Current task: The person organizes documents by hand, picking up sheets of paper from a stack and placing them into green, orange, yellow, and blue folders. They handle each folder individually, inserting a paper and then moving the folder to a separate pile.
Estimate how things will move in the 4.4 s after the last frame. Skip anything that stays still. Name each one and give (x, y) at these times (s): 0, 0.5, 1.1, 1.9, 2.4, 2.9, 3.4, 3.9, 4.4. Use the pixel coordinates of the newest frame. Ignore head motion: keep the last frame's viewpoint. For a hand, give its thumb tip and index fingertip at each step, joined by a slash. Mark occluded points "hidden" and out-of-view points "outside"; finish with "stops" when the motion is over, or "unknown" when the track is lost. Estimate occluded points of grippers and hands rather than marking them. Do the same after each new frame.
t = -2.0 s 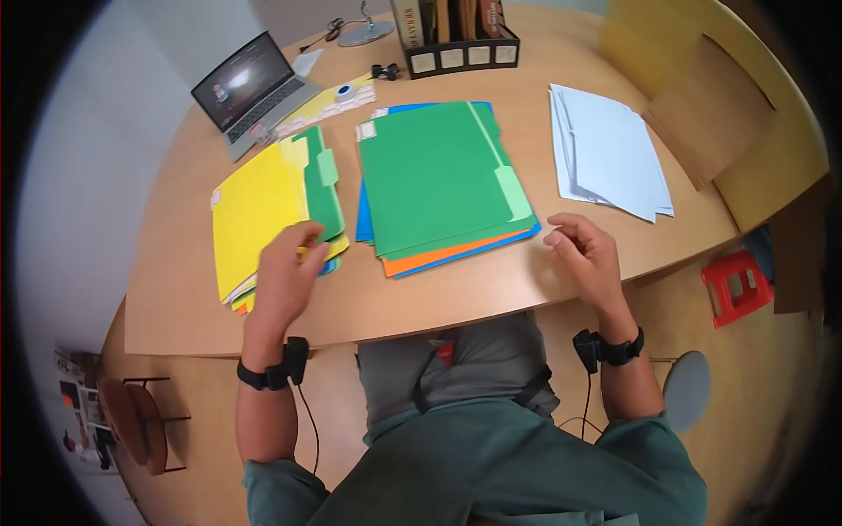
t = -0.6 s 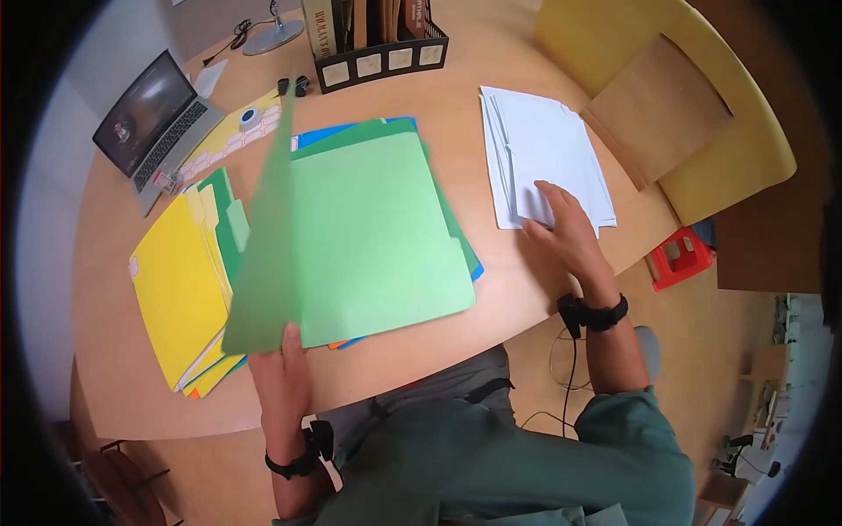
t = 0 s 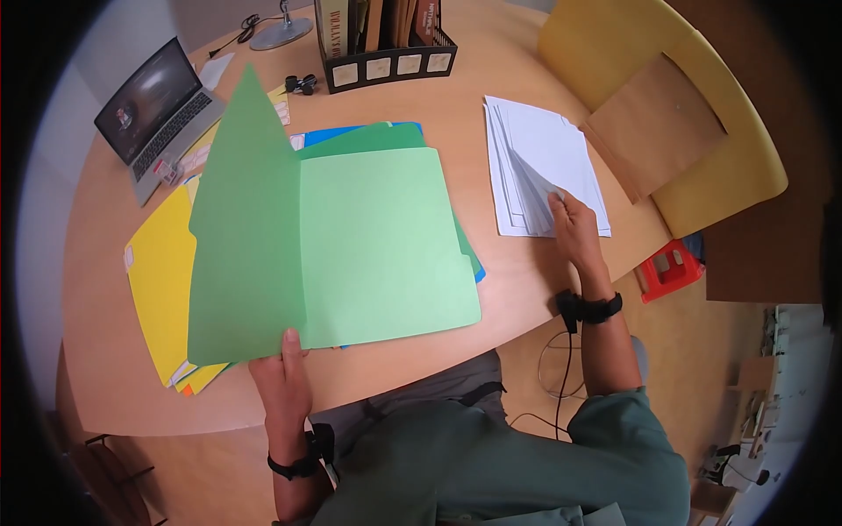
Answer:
green file folder: (329, 243) (320, 244) (286, 251) (345, 246) (377, 244) (333, 225) (204, 268) stops
green file folder: (375, 137) (375, 137) (375, 137) (375, 137) (375, 137) (375, 137) (375, 137) (375, 137) (361, 222)
white sheet of paper: (553, 160) (463, 152) (371, 234) (369, 245) hidden hidden hidden hidden hidden
left hand: (287, 331)/(293, 332) (289, 327)/(294, 332) (291, 332)/(293, 321) (298, 344)/(297, 310) (308, 331)/(302, 304) (270, 329)/(271, 315) (156, 366)/(134, 353) (351, 327)/(331, 279) (344, 314)/(332, 290)
right hand: (549, 198)/(550, 198) (472, 259)/(458, 229) (352, 322)/(333, 294) (452, 268)/(456, 244) (453, 277)/(458, 250) (461, 275)/(465, 253) (463, 276)/(466, 253) (471, 271)/(482, 236) (473, 270)/(483, 236)

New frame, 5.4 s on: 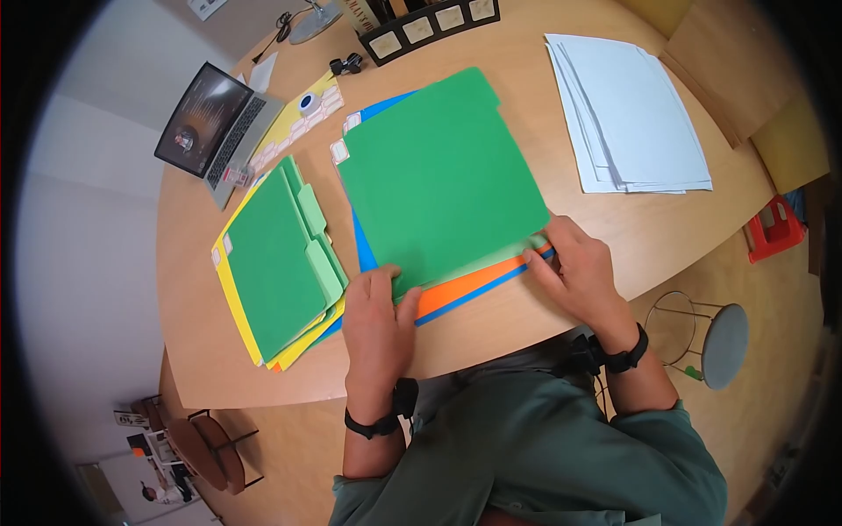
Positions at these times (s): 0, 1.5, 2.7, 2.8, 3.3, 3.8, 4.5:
green file folder: (441, 181) (393, 197) (390, 204) (389, 204) (359, 207) stops
white sheet of paper: (633, 114) (633, 114) (588, 124) (543, 154) (448, 180) (434, 185) (442, 193)
left hand: (410, 293)/(395, 275) (368, 286)/(379, 297) (370, 287)/(383, 302) (369, 287)/(383, 303) (372, 289)/(382, 298) stops
right hand: (532, 253)/(530, 204) (568, 236)/(571, 198) (574, 205)/(570, 188) (520, 233)/(513, 220) (429, 270)/(425, 265) (414, 280)/(410, 272) (469, 259)/(469, 241)

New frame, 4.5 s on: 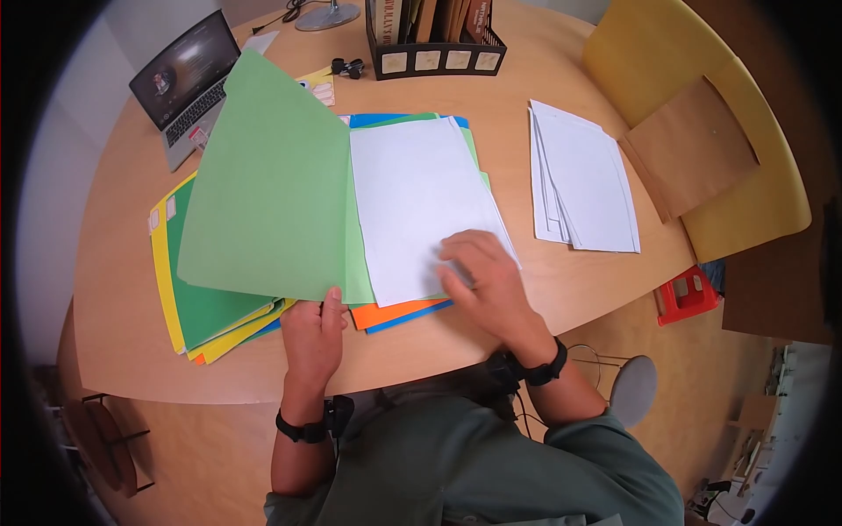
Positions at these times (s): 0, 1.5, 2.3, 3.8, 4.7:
green file folder: (326, 208) (334, 205) (425, 208) (426, 214) (429, 209)
left hand: (335, 288)/(338, 297) (342, 293)/(336, 302) (358, 304)/(351, 280) (345, 296)/(336, 280) (351, 295)/(337, 278)
right hand: (441, 274)/(444, 258) (482, 266)/(486, 246) (485, 267)/(486, 239) (528, 271)/(526, 252) (508, 285)/(507, 271)

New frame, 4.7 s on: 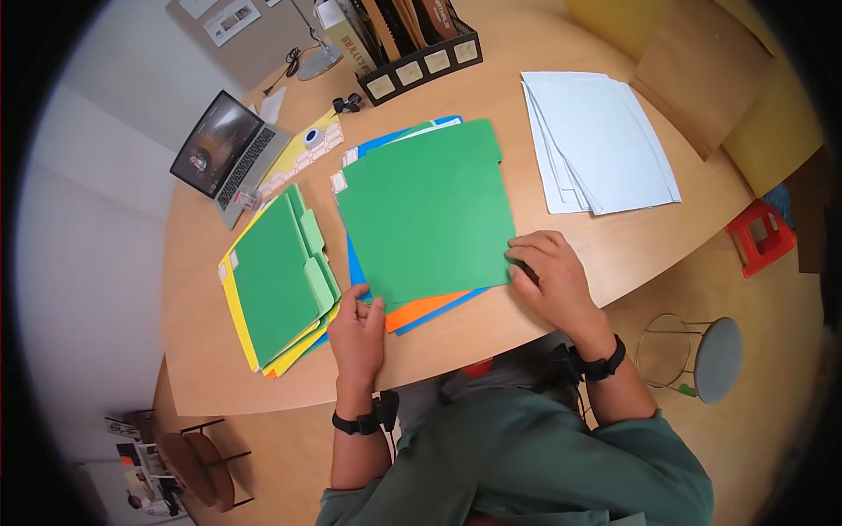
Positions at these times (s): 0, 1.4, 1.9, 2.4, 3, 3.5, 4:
green file folder: (426, 213) (445, 203) (446, 199) (434, 203) (330, 219) (324, 241) (323, 238)
left hand: (379, 303)/(367, 290) (368, 289)/(380, 283) (357, 271)/(367, 259) (385, 278)/(392, 280) (290, 302)/(293, 293) (282, 316)/(271, 305) (281, 321)/(270, 306)

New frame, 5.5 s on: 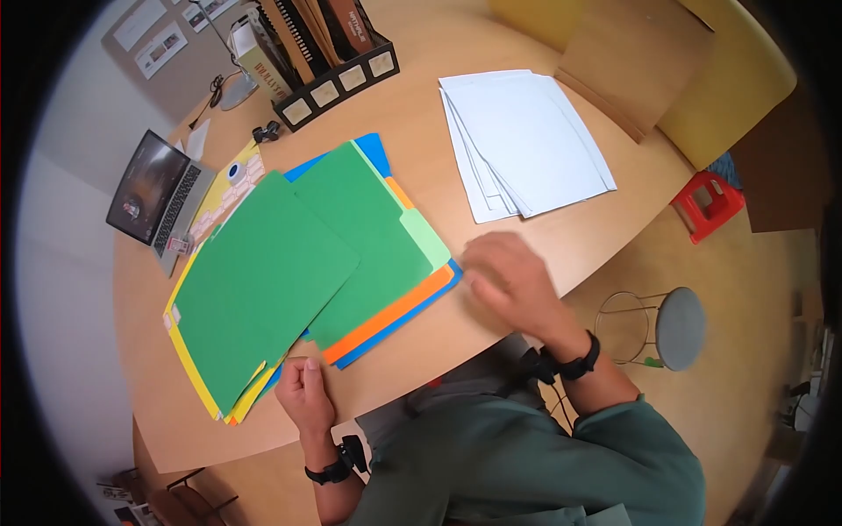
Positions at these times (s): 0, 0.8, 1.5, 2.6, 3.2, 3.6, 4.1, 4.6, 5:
white sheet of paper: (531, 142) (528, 133) (417, 224) (345, 291) (333, 285) (330, 284) (343, 289) (358, 294) (360, 295)
left hand: (309, 359)/(315, 371) (318, 361)/(319, 371) (325, 372)/(323, 359) (321, 366)/(323, 369) (312, 363)/(315, 361) (309, 360)/(313, 358) (314, 361)/(316, 356) stops
right hand: (476, 275)/(474, 250) (519, 211)/(529, 210) (394, 334)/(396, 329) (392, 325)/(388, 316) (433, 281)/(434, 275) (435, 281)/(434, 275) (443, 282)/(433, 277) stops

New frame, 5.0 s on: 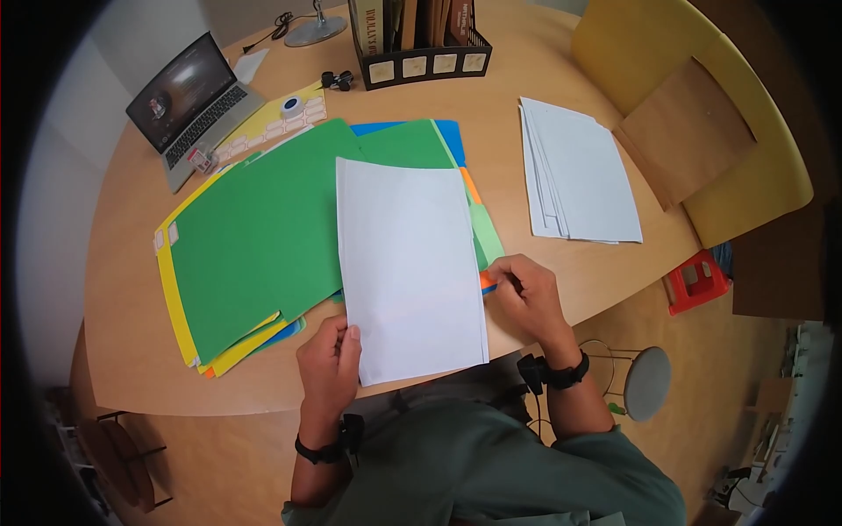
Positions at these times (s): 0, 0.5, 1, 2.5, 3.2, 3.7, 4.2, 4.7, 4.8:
right hand: (503, 279)/(495, 271) (507, 277)/(495, 270) (504, 278)/(494, 271) (495, 279)/(495, 274) (489, 277)/(493, 254) (493, 279)/(494, 253) (497, 278)/(497, 254) (484, 289)/(489, 274) (486, 289)/(490, 274)

